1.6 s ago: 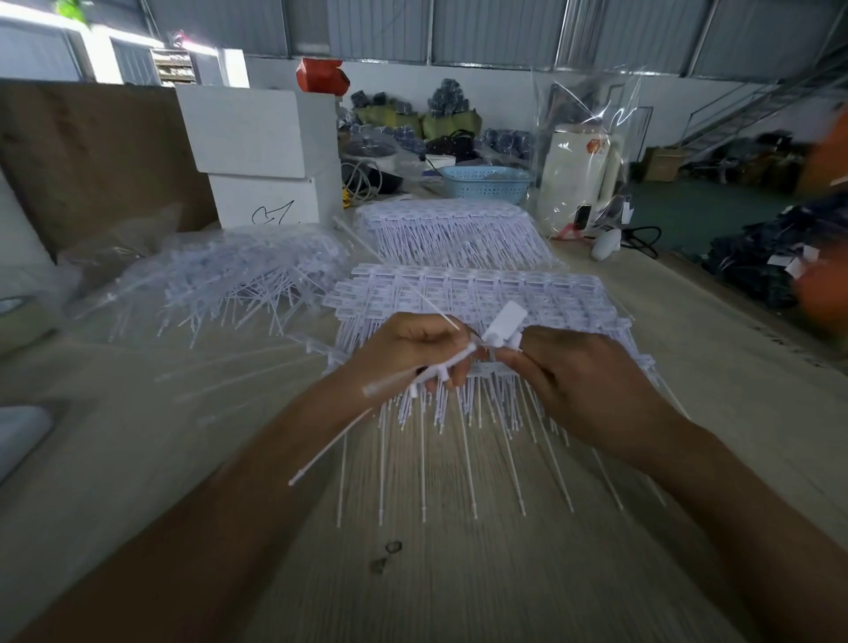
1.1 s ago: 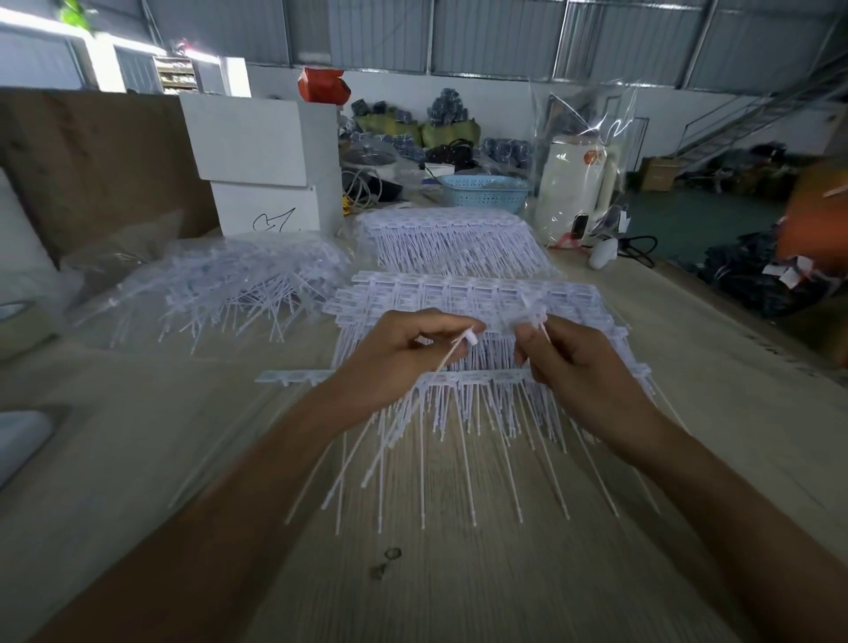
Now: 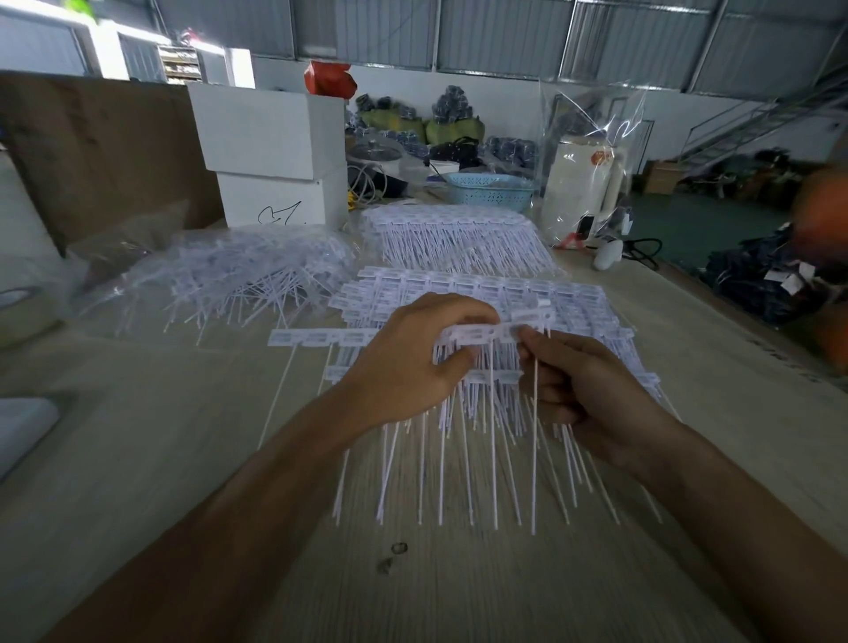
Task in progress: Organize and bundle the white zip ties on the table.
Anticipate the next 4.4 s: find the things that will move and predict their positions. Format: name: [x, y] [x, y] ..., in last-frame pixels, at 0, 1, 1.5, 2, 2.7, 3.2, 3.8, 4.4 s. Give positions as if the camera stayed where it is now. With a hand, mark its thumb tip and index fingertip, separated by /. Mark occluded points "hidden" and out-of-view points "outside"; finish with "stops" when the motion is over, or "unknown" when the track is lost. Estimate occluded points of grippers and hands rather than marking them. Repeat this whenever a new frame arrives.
bundle of white zip ties: [546, 342] [545, 347] [537, 347] [539, 347] [524, 357] [528, 351] [524, 356] [536, 352]
strip of white zip ties: [444, 342] [434, 365] [435, 356] [423, 366] [447, 353] [446, 337] [450, 355] [453, 351]
left hand: [477, 346]/[495, 316] [479, 336]/[501, 324] [471, 320]/[488, 303] [460, 317]/[479, 305] [497, 360]/[495, 329] [486, 336]/[486, 296] [492, 352]/[491, 330] [479, 350]/[485, 319]
right hand: [522, 332]/[530, 359] [517, 333]/[528, 371] [514, 335]/[496, 369] [524, 325]/[532, 381] [506, 339]/[501, 365] [514, 343]/[500, 361] [492, 345]/[509, 386] [511, 329]/[529, 377]

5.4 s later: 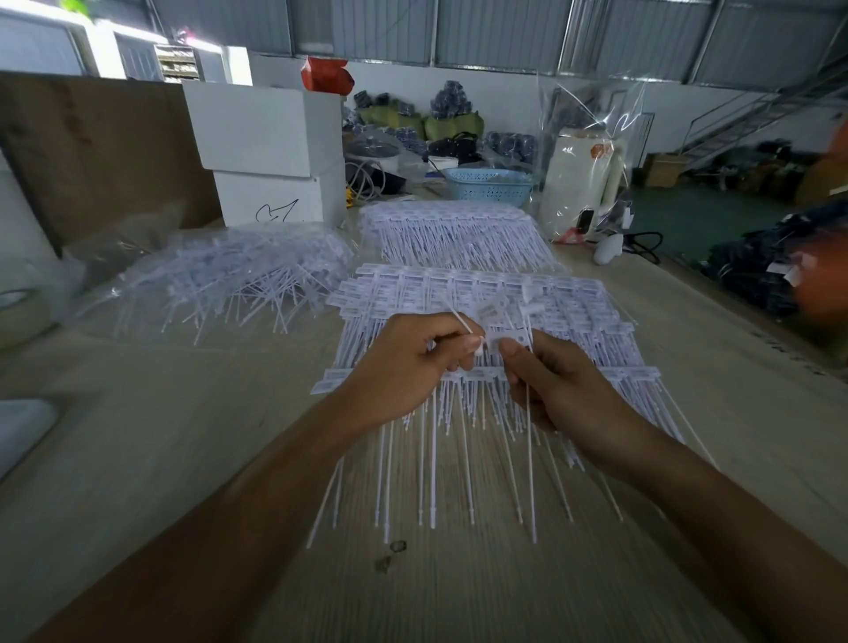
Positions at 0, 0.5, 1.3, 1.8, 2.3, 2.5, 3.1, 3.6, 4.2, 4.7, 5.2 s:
strip of white zip ties: [437, 371] [439, 364] [452, 347] [453, 347] [445, 368] [442, 371] [439, 376] [429, 377] [442, 345] [458, 353] [463, 348]
left hand: [470, 336]/[482, 344] [466, 321]/[482, 317] [485, 344]/[493, 308] [477, 358]/[492, 316] [480, 343]/[485, 335] [471, 341]/[483, 346] [474, 323]/[473, 319] [458, 318]/[475, 312] [474, 343]/[484, 316] [496, 366]/[493, 319] [477, 358]/[486, 316]
right hand: [501, 335]/[517, 377] [506, 332]/[517, 385] [516, 320]/[508, 359] [510, 334]/[515, 362] [509, 335]/[521, 367] [509, 340]/[494, 360] [504, 333]/[488, 369] [507, 330]/[522, 384] [517, 331]/[502, 366] [488, 347]/[502, 378] [511, 333]/[528, 367]

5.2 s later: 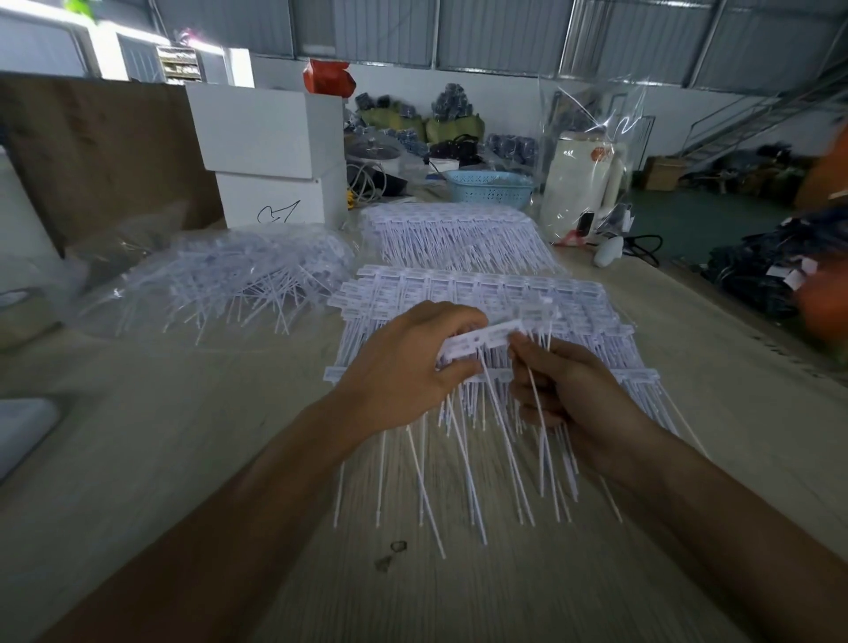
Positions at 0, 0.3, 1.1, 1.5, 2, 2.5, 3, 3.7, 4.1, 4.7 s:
bundle of white zip ties: [541, 353] [542, 351] [548, 348] [543, 349] [527, 361] [520, 367] [526, 359] [537, 355] stops
strip of white zip ties: [464, 349] [469, 348] [442, 367] [451, 365] [447, 363] [427, 367] [467, 359] [477, 349] [469, 355] [467, 348]
left hand: [478, 359]/[487, 317] [470, 337]/[482, 321] [460, 330]/[478, 339] [481, 333]/[479, 324] [472, 323]/[483, 319] [447, 323]/[460, 315] [485, 361]/[511, 307] [482, 345]/[488, 327] [468, 339]/[484, 350] [478, 339]/[480, 335]
right hand: [511, 335]/[528, 368] [507, 338]/[525, 366] [514, 332]/[521, 360] [513, 330]/[499, 358] [507, 330]/[528, 381] [492, 358]/[512, 399] [494, 346]/[508, 378] [509, 345]/[531, 372] [500, 347]/[494, 364] [510, 332]/[526, 366]

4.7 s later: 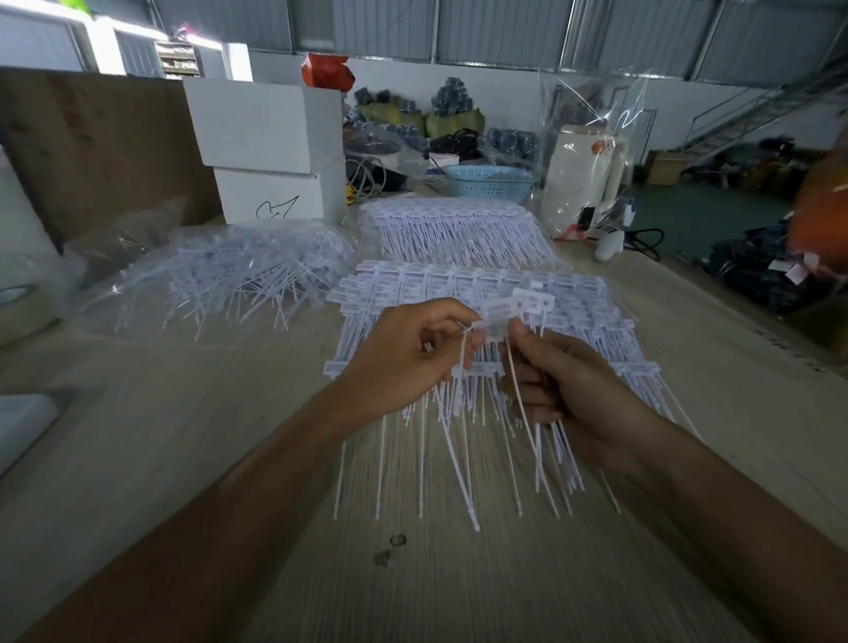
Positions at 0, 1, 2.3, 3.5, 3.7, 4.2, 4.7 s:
bundle of white zip ties: [533, 347] [519, 358] [529, 346] [524, 351] [520, 354] [524, 362] [516, 359]
strip of white zip ties: [466, 342] [441, 365] [475, 336] [470, 326] [461, 322] hidden hidden
left hand: [478, 334]/[479, 329] [444, 348]/[475, 341] [470, 331]/[485, 315] [460, 310]/[470, 320] [452, 304]/[462, 320] [391, 264]/[403, 249] [453, 363]/[497, 285]
right hand: [509, 326]/[526, 360] [499, 347]/[509, 376] [507, 333]/[508, 359] [499, 333]/[532, 370] [498, 338]/[521, 373] [502, 336]/[505, 367] [486, 341]/[497, 368]

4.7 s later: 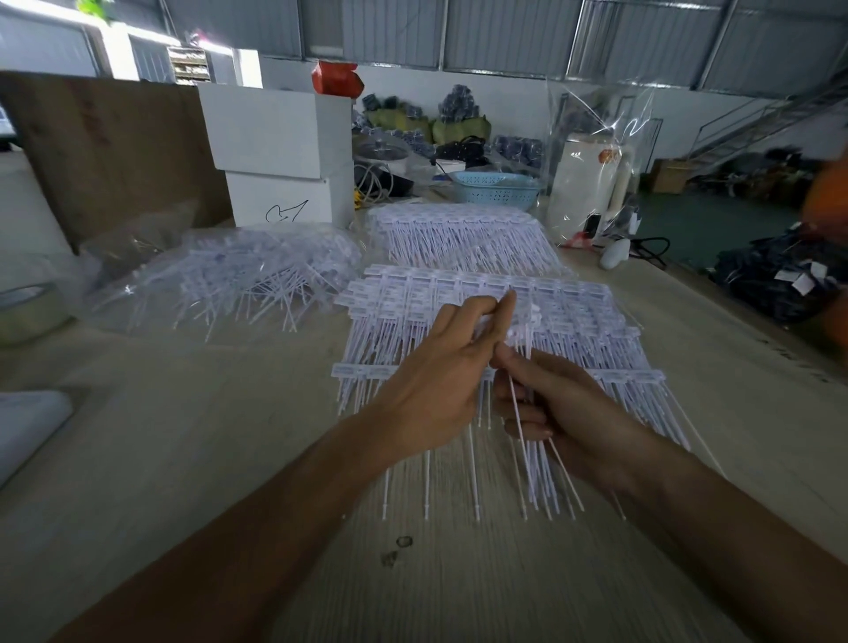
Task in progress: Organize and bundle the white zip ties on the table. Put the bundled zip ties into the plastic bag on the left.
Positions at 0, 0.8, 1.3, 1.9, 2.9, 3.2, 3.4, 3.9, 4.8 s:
bundle of white zip ties: [523, 365] [528, 363] [569, 337] [577, 328] [263, 313] [223, 341] [232, 324] [220, 289] [192, 233]
clear plastic bag of zip ties: [235, 276] [235, 276] [235, 276] [235, 276] [235, 276] [213, 266] [209, 266] [212, 249] [214, 232]
left hand: [460, 368]/[505, 292] [465, 373]/[509, 281] [550, 360]/[522, 398] [581, 365]/[569, 378] [263, 328]/[271, 350] [217, 361]/[226, 376] [229, 343]/[243, 356] [231, 300]/[256, 308] [207, 240]/[203, 234]
right hand: [494, 346]/[504, 373] [500, 357]/[513, 382] [563, 305]/[529, 346] [580, 291]/[528, 306] [300, 279]/[285, 311] [259, 248]/[259, 240] [237, 196]/[282, 175] [281, 213]/[247, 123] [277, 130]/[296, 138]

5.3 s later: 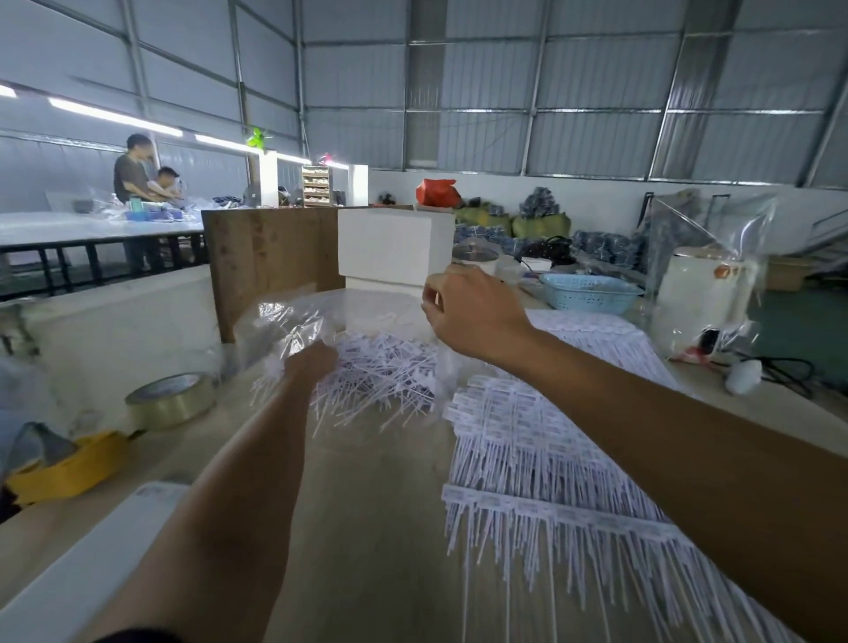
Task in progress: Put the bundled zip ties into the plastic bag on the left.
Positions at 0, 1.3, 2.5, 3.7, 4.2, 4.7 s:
strip of white zip ties: [583, 520] [622, 533] [642, 539] [554, 555] [543, 551] [538, 548]
clear plastic bag of zip ties: [360, 361] [343, 369] stops
stack of white zip tie strips: [537, 437] [537, 437] [537, 437] [608, 463] stops
left hand: [328, 355]/[320, 353] [503, 511]/[491, 508] [481, 467]/[487, 457] [565, 557]/[569, 561] [556, 554]/[560, 560] [549, 553]/[551, 560]
right hand: [427, 296]/[431, 303] [647, 539]/[640, 526] [773, 596]/[775, 607] [777, 509]/[793, 528] outside/[846, 511] [744, 497]/[775, 463]

